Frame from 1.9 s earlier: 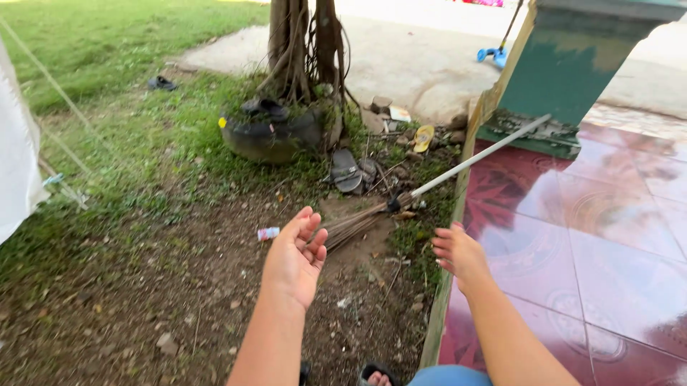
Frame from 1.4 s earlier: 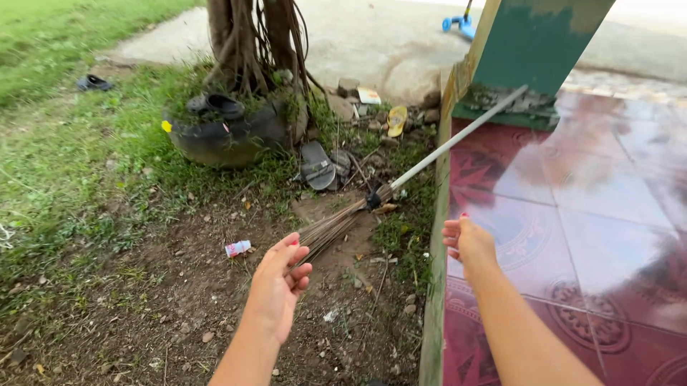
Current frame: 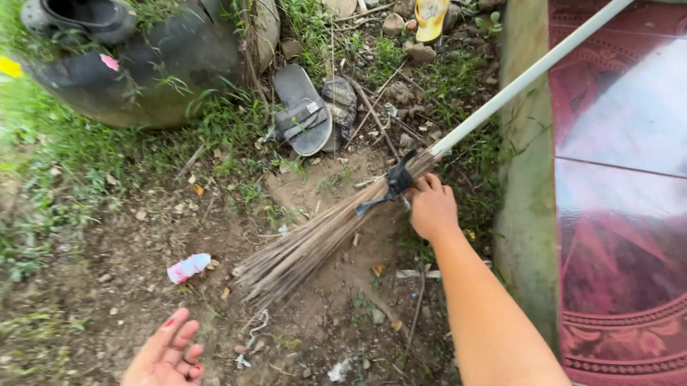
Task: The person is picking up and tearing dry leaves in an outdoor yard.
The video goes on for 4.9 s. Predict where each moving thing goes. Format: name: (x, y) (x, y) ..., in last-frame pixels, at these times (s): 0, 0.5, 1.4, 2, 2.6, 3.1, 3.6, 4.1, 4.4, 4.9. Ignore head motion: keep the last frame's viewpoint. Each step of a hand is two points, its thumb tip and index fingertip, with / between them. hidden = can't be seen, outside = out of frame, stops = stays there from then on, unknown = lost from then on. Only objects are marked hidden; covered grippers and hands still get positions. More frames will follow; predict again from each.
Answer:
dry brown leaf: hidden hidden (415, 237) (119, 356) hidden hidden hidden hidden hidden hidden
left hand: (166, 327)/(182, 316) (159, 316)/(178, 299) (74, 344)/(108, 317) outside unknown
right hand: (419, 203)/(412, 194) (415, 202)/(413, 196) (410, 223)/(411, 223) (146, 366)/(135, 362) unknown

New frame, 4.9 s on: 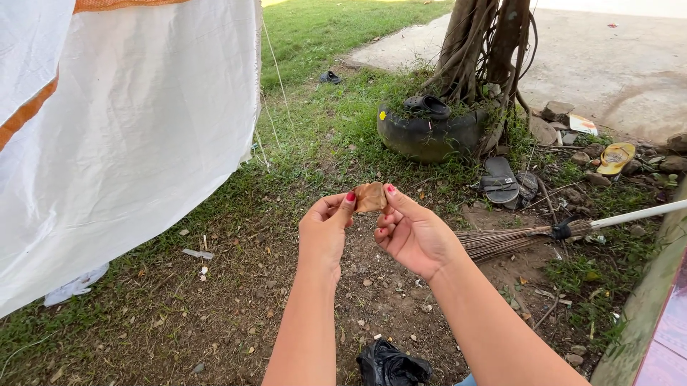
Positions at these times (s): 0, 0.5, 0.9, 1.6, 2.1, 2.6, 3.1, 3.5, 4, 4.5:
dry brown leaf: (369, 197) (366, 191) (367, 196) (377, 179) (380, 189) (385, 186) (384, 194) (392, 186) (386, 190) (390, 185)
left hand: (352, 196)/(354, 199) (340, 195)/(341, 196) (346, 197)/(346, 197) (347, 189)/(349, 188) (359, 193)/(364, 199) (359, 192)/(365, 195) (364, 193)/(369, 198) (363, 193)/(363, 196) (369, 194)/(373, 197) (365, 194)/(374, 198)
right hand: (394, 187)/(392, 199) (399, 185)/(395, 197) (394, 190)/(393, 204) (374, 198)/(386, 180) (397, 186)/(388, 199) (395, 183)/(384, 196) (389, 187)/(381, 200) (390, 186)/(391, 203) (391, 186)/(385, 202) (394, 185)/(387, 198)

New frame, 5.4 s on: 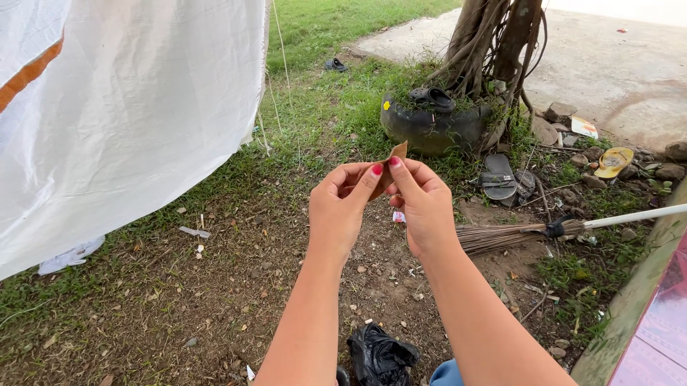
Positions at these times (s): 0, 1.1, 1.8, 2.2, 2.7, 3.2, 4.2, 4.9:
dry brown leaf: (388, 172) (378, 172) (378, 165) (376, 169) (382, 188) (371, 206) (384, 187) (371, 181)
left hand: (376, 170)/(377, 167) (363, 174)/(364, 176) (375, 171)/(375, 166) (370, 170)/(370, 167) (374, 177)/(375, 159) (361, 172)/(372, 178) (378, 177)/(377, 172) (367, 173)/(371, 170)
right hand: (399, 163)/(391, 165) (380, 176)/(384, 166) (391, 171)/(392, 159) (421, 159)/(411, 156) (396, 174)/(396, 162) (388, 182)/(386, 175) (393, 174)/(389, 176) (388, 171)/(389, 163)

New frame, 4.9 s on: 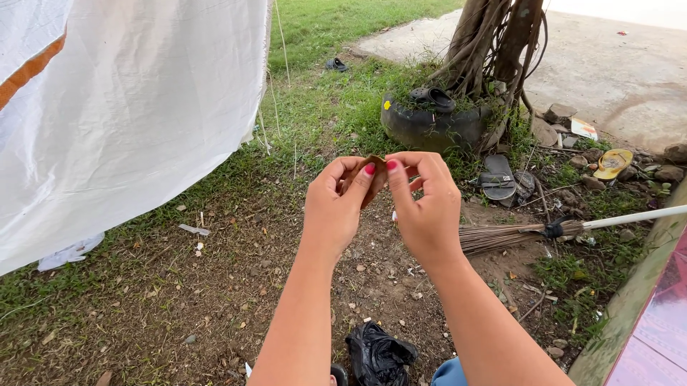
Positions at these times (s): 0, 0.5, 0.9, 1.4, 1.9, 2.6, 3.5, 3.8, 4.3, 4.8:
dry brown leaf: (375, 177) (379, 183) (376, 184) (372, 182) (376, 189) (379, 192) (380, 189) (384, 187) (366, 179) (376, 192)
left hand: (370, 169)/(374, 166) (378, 177)/(380, 176) (375, 175)/(377, 173) (371, 176)/(369, 173) (370, 191)/(372, 180) (376, 194)/(375, 185) (381, 196)/(374, 188) (384, 196)/(377, 189) (365, 182)/(363, 175) (387, 183)/(379, 175)
right hand: (392, 166)/(393, 158) (398, 164)/(393, 159) (391, 172)/(390, 167) (396, 168)/(389, 165) (394, 173)/(385, 160) (395, 177)/(394, 160) (403, 171)/(407, 156) (406, 169)/(411, 158) (415, 170)/(409, 162) (390, 176)/(386, 172)

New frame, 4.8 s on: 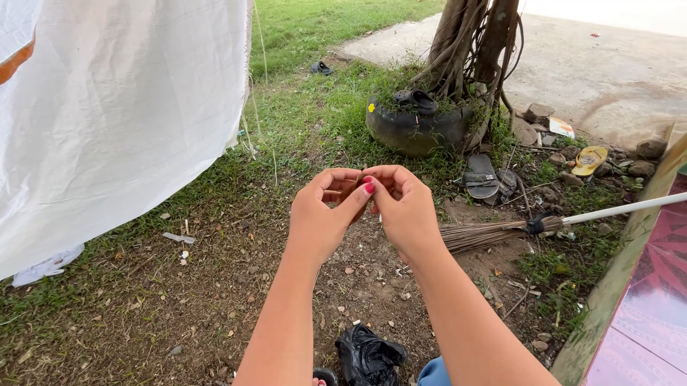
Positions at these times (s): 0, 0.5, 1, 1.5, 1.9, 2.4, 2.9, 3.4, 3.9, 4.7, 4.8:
dry brown leaf: (356, 195) (358, 210) (351, 202) (359, 185) (359, 183) (349, 179) (347, 178) (357, 181) (363, 184) (359, 183) (357, 179)
left hand: (366, 187)/(359, 179) (355, 177)/(358, 182) (345, 174)/(352, 179) (358, 184)/(360, 181) (357, 184)/(357, 182) (353, 181)/(354, 177) (351, 184)/(353, 176) (356, 188)/(355, 181) (360, 190)/(359, 183) (355, 190)/(357, 186) (354, 189)/(357, 184)
right hand: (370, 179)/(366, 175) (367, 182)/(364, 181) (365, 184)/(363, 180) (381, 173)/(377, 172) (379, 173)/(380, 169) (361, 186)/(360, 171) (368, 177)/(361, 174) (380, 177)/(384, 163) (388, 174)/(396, 167) (386, 172)/(382, 163) (373, 177)/(371, 160)

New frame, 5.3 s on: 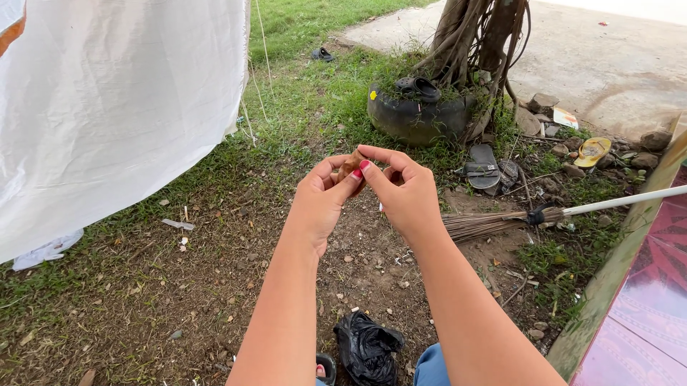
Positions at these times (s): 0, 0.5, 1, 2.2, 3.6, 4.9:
dry brown leaf: (351, 168) (354, 170) (358, 177) (365, 175) stops
left hand: (358, 173)/(359, 160) (362, 173)/(352, 161) (367, 177)/(364, 173) (363, 177)/(360, 171) (368, 180)/(370, 171) (359, 175)/(360, 170)
right hand: (366, 167)/(362, 150) (367, 165)/(360, 160) (368, 165)/(364, 163) (382, 162)/(381, 148) (378, 168)/(376, 168) (390, 159)/(384, 158)

